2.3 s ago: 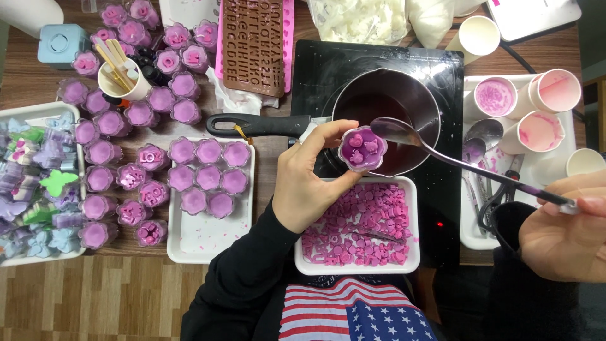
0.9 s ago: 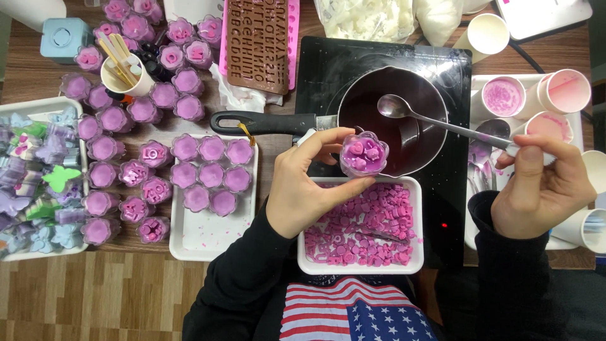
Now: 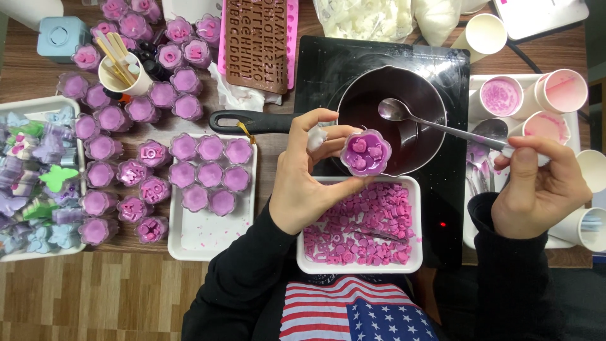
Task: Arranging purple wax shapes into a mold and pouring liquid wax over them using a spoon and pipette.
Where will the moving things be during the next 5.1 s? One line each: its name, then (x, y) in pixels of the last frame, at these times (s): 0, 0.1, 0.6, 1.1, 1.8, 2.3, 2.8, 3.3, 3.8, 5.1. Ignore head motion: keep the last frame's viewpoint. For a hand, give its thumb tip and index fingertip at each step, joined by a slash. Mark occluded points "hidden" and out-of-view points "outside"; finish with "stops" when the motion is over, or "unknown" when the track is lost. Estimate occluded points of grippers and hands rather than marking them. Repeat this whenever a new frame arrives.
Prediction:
long metal spoon: (454, 131) (454, 131) (439, 141) (425, 150) (424, 148) (470, 129) (474, 158) (477, 175) (476, 175) (469, 119)
left hand: (371, 179)/(336, 114) (370, 179)/(337, 115) (365, 173)/(337, 120) (364, 171)/(338, 124) (361, 178)/(339, 122) (369, 171)/(342, 114) (371, 168)/(341, 112) (372, 166)/(341, 112) (369, 166)/(341, 113) (380, 180)/(344, 131)
right hand: (521, 143)/(512, 145) (521, 144)/(512, 145) (491, 146)/(484, 145) (468, 146)/(461, 146) (467, 144)/(460, 141) (560, 146)/(548, 149) (574, 178)/(558, 181) (584, 196)/(564, 194) (592, 207)/(581, 207) (551, 138)/(535, 141)

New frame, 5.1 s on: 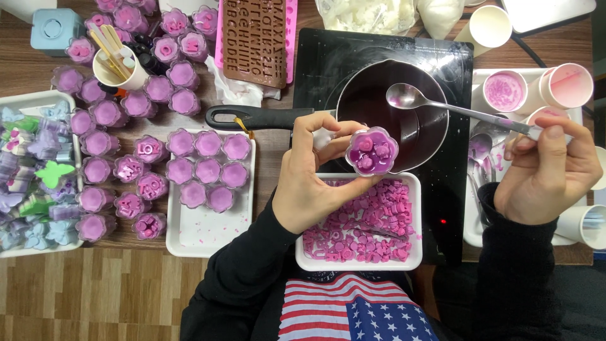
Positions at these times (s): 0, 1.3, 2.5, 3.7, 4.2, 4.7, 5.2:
flower-shaped candle cup with wax hearts: (372, 152) (372, 158) (374, 162) (373, 161) (370, 159) (361, 160) (354, 164)
long metal spoon: (469, 113) (465, 112) (456, 114) (455, 114) (450, 116) (425, 123) (413, 117)
left hand: (378, 176)/(341, 126) (377, 183)/(340, 131) (377, 192)/(339, 140) (372, 188)/(335, 142) (371, 182)/(328, 139) (356, 176)/(323, 143) (351, 180)/(316, 149)
right hand: (552, 131)/(536, 134) (543, 126)/(527, 126) (531, 127)/(518, 127) (532, 125)/(516, 128) (522, 123)/(509, 127) (474, 126)/(470, 124) (444, 136)/(462, 119)

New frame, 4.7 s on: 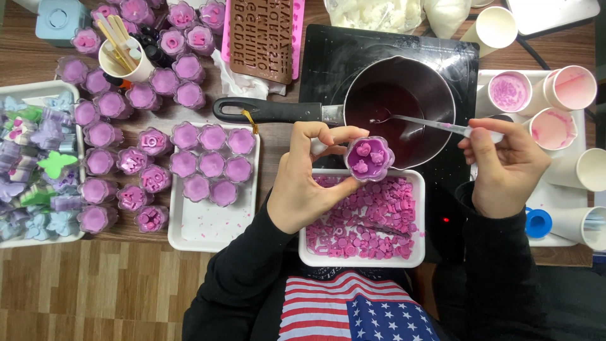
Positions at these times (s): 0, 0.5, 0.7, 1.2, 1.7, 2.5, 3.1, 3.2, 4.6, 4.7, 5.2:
flower-shaped candle cup with wax hearts: (368, 158) (361, 162) (355, 168) (313, 200) (232, 229) (154, 246) (126, 245) (131, 242) (123, 228) stops
long metal spoon: (431, 123) (419, 117) (428, 108) stops
flower-shaped cup of plain purple wax: (197, 188) (197, 188) (197, 188) (197, 188) (197, 188) (197, 188) (197, 188) (197, 188) (202, 193) (205, 192) (214, 191)
left hand: (362, 174)/(330, 140) (357, 179)/(323, 146) (351, 185)/(317, 153) (313, 210)/(277, 184) (246, 236)/(199, 215) (179, 251)/(127, 237) (144, 246)/(98, 244) (149, 242)/(107, 240) (215, 213)/(182, 194) (224, 211)/(186, 189) (232, 205)/(192, 175)
right hand: (479, 128)/(476, 126) (450, 137)/(468, 120) (458, 143)/(492, 124) (328, 227)/(322, 172) (249, 251)/(216, 201) (177, 261)/(140, 223) (199, 227)/(176, 206) (200, 228)/(178, 205) (223, 206)/(202, 182) (224, 205)/(201, 180) (228, 204)/(201, 175)

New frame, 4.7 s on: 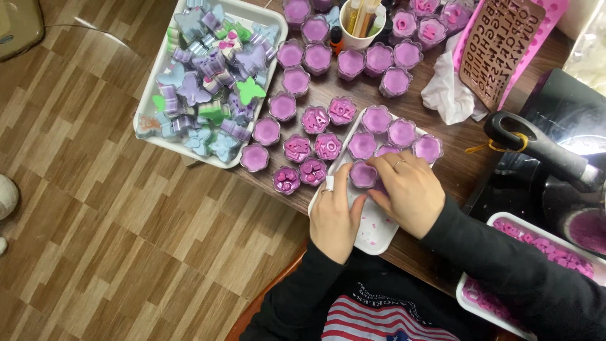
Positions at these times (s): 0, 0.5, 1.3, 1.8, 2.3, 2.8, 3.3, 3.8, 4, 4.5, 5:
flower-shaped cup of plain purple wax: (364, 174) (362, 176) (440, 223) (549, 286) (515, 242) (500, 231) (498, 231) stops
metal tweezers: (574, 287) (574, 287) (574, 287) (574, 287) (574, 287) (574, 287) outside (581, 284) (575, 278) (570, 275) (584, 315)
left hand: (362, 198)/(346, 163) (360, 195)/(351, 152) (425, 240)/(413, 181) (508, 293)/(536, 248) (509, 262)/(510, 219) (497, 249)/(496, 208) (493, 249)/(495, 209) stops
right hand: (372, 194)/(369, 162) (367, 194)/(363, 157) (436, 251)/(457, 199) (537, 311)/(579, 266) (521, 296)/(531, 282) (506, 280)/(514, 270) (544, 272)/(557, 262) (517, 274)/(522, 266) (514, 268)/(519, 260) (511, 268)/(517, 259) (508, 295)/(517, 291)

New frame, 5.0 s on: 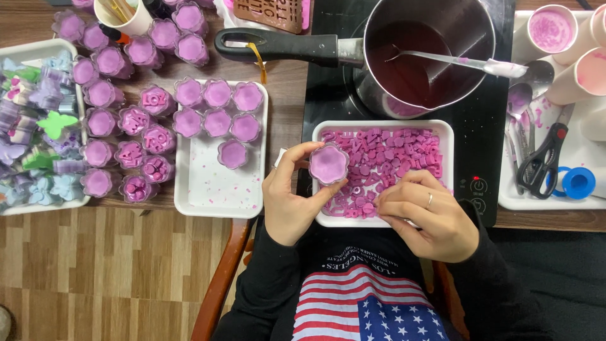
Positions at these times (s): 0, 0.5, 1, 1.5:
metal tweezers: (402, 219) (409, 205) (415, 191) (421, 177)
right hand: (384, 217)/(382, 212) (395, 192)/(397, 186) (383, 208)/(380, 202) (414, 182)/(414, 174)

